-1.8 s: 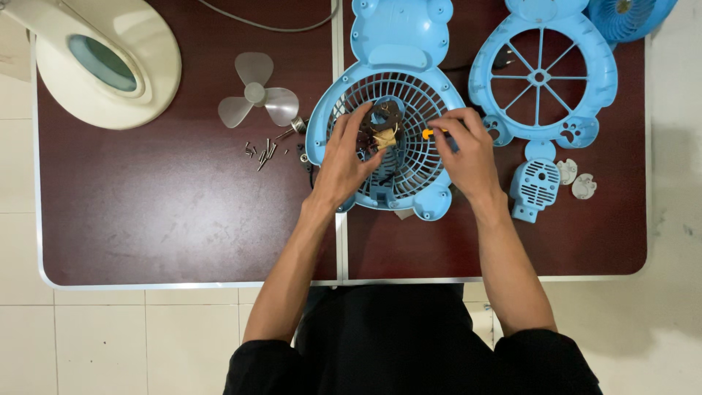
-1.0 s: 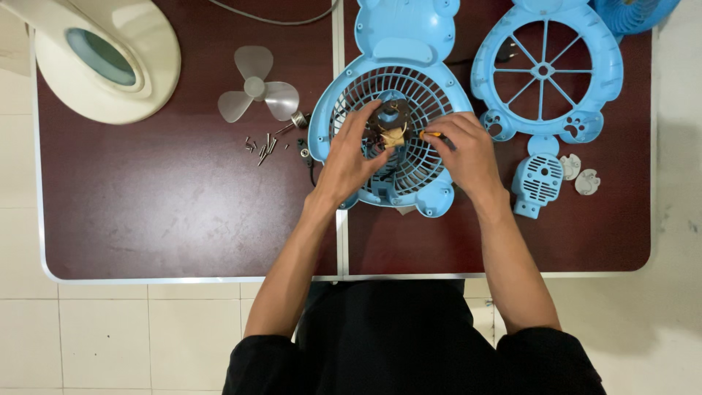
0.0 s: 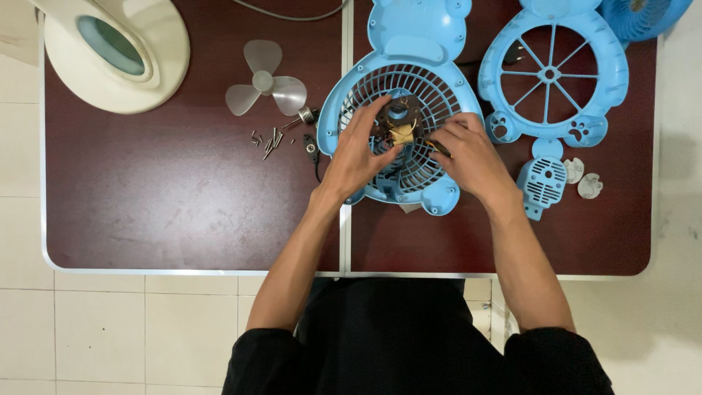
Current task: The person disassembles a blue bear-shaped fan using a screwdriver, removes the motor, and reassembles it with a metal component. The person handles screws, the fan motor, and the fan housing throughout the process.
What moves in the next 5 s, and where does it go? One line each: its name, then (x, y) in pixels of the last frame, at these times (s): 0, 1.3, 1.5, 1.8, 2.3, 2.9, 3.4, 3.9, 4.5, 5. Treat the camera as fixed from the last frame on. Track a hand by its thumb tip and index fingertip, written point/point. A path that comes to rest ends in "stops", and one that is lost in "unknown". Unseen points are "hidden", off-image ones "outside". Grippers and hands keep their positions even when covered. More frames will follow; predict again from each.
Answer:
fan motor stator with yellow coil and wires: (400, 122) (403, 121) (403, 122) (403, 123) (401, 122) (406, 127) (421, 126) (432, 109) stops
blue bear-shaped rear fan housing with grille: (400, 124) (401, 121) (397, 123) (397, 123) (397, 123) (397, 123) (397, 123) (409, 114) stops
left hand: (402, 151)/(389, 95) (404, 151)/(388, 95) (406, 151)/(390, 92) (401, 153)/(391, 95) (400, 154)/(390, 90) (389, 129)/(385, 107) (315, 130)/(314, 123) (368, 165)/(356, 130) (311, 137)/(304, 123) (322, 144)/(315, 131)
right hand: (432, 158)/(428, 139) (439, 137)/(438, 126) (442, 119)/(443, 105) (417, 127)/(418, 95) (419, 119)/(415, 112) (425, 124)/(419, 115) (441, 119)/(436, 115) (452, 102)/(449, 97) (450, 109)/(448, 103) (451, 110)/(450, 103)

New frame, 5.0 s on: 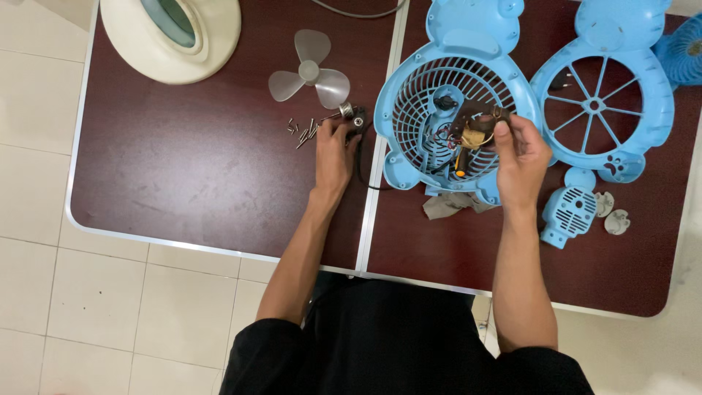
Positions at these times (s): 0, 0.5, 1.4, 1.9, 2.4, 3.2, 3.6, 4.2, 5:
fan motor stator with yellow coil and wires: (477, 125) (475, 126) (466, 127) (467, 128) (467, 136) (471, 141) (474, 142) (478, 139) (479, 139)
black motor bearing bracket: (358, 122) (352, 113) (342, 118) (345, 124) (415, 123) (439, 125) (442, 120) stops
left hand: (356, 139)/(351, 125) (350, 130)/(346, 125) (343, 128)/(341, 116) (329, 121)/(333, 112) (396, 122)/(402, 112) (428, 125)/(435, 115) (424, 122)/(433, 108) (422, 123)/(426, 103) (421, 132)/(431, 117)
right hand: (499, 124)/(496, 117) (498, 126)/(495, 118) (487, 126)/(485, 118) (487, 127)/(483, 118) (493, 131)/(485, 124) (494, 135)/(486, 130) stops

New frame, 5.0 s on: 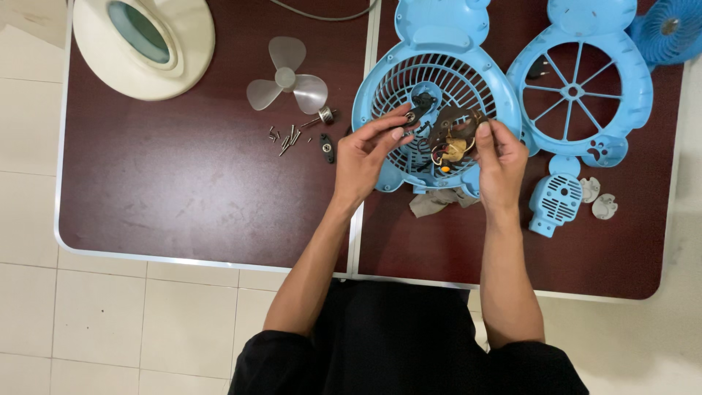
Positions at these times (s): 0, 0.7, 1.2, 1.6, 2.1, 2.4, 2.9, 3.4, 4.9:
black motor bearing bracket: (414, 115) (412, 119) (328, 111) (312, 142) stops
black motor bearing bracket: (327, 148) (327, 148) (327, 148) (327, 148) (327, 148) (328, 152) (323, 151) (361, 128) (418, 127)
left hand: (398, 132)/(407, 116) (400, 138)/(408, 125) (330, 128)/(327, 115) (316, 156)/(310, 148) (336, 160)/(323, 152) (337, 165)/(326, 151) (331, 156)/(325, 153) (365, 143)/(358, 123) (414, 117)/(412, 113)
right hand: (482, 126)/(469, 123) (479, 128)/(466, 124) (488, 124)/(476, 123) (485, 123)/(474, 121) (486, 123)/(473, 125) (487, 121)/(473, 124) (486, 122)/(473, 124) (483, 126)/(469, 125) (448, 142)/(472, 115)

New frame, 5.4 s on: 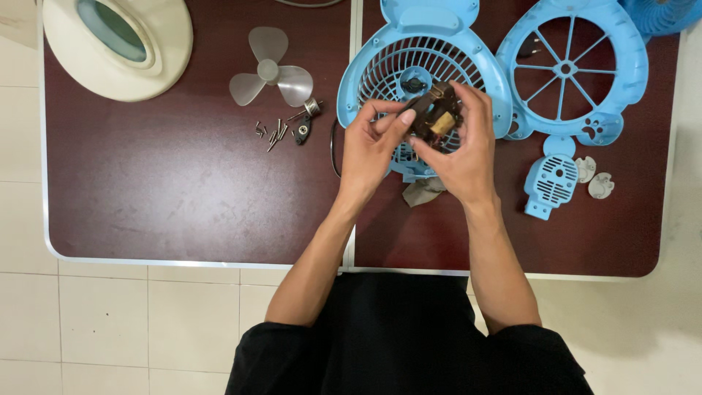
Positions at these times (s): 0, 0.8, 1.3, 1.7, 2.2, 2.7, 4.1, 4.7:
fan motor stator with yellow coil and wires: (435, 114) (446, 112) (445, 121) (454, 122) (449, 127) (448, 127) stops
black motor bearing bracket: (404, 118) (418, 117) (423, 113) (436, 117) (433, 123) (433, 123) (431, 128) (429, 128)
left hand: (409, 116)/(406, 109) (419, 138)/(413, 93) (424, 139)/(421, 91) (445, 153)/(430, 119) (442, 155)/(429, 99) (441, 158)/(431, 97) (434, 162)/(430, 103) (433, 158)/(429, 101)
right hand: (413, 140)/(452, 86) (432, 137)/(456, 86) (454, 139)/(452, 102) (470, 143)/(458, 112) (459, 157)/(453, 105) (454, 158)/(449, 105) (436, 166)/(445, 102) (434, 168)/(445, 102)

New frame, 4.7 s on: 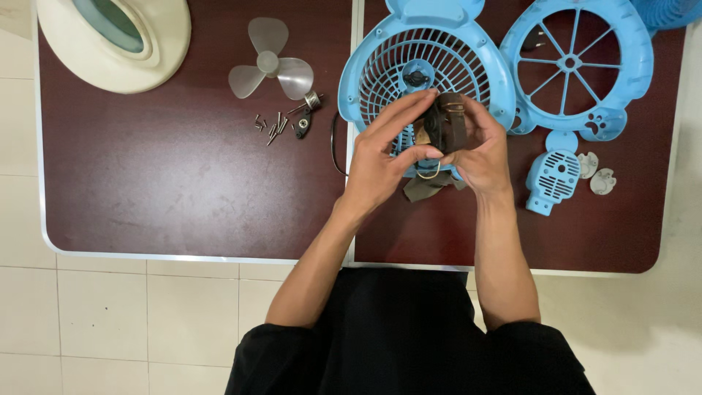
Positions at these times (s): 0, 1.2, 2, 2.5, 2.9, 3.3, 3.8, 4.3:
black motor bearing bracket: (433, 123) (435, 126) (434, 127) (433, 128) (444, 130) (447, 128) (433, 128) (442, 111)
left hand: (437, 154)/(434, 95) (439, 160)/(434, 98) (444, 162)/(429, 103) (440, 165)/(432, 104) (446, 171)/(446, 113) (453, 164)/(446, 106) (458, 170)/(439, 105) (441, 153)/(426, 113)
right hand: (437, 164)/(449, 96) (437, 164)/(451, 98) (441, 166)/(448, 99) (433, 165)/(451, 100) (439, 164)/(462, 101) (440, 157)/(468, 96) (432, 155)/(460, 98) (428, 135)/(481, 100)

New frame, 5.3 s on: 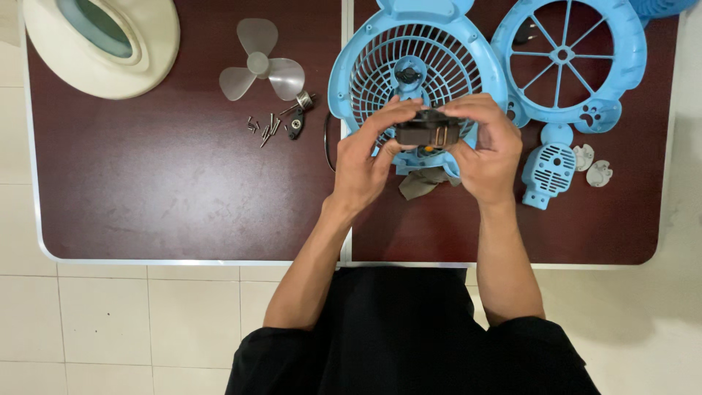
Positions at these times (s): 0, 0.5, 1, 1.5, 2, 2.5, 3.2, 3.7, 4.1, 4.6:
fan motor stator with yellow coil and wires: (427, 131) (418, 122) (421, 115) (424, 113) (423, 111) (428, 109) (426, 108) (445, 102) stops
black motor bearing bracket: (428, 116) (418, 105) (421, 97) (424, 96) (422, 95) (426, 93) (428, 92) (445, 86) stops
left hand: (410, 140)/(412, 109) (403, 109)/(401, 110) (409, 110)/(407, 95) (409, 111)/(406, 98) (408, 109)/(405, 94) (409, 108)/(409, 89) (406, 109)/(406, 87) (300, 101)/(294, 87) (313, 108)/(295, 85) (311, 106)/(297, 86)
right hand: (432, 134)/(450, 111) (441, 108)/(438, 103) (445, 98)/(439, 91) (440, 114)/(439, 96) (441, 109)/(438, 100) (449, 106)/(442, 100) (452, 102)/(445, 99) (469, 96)/(460, 96) (467, 95)/(457, 97) (465, 96)/(455, 99)

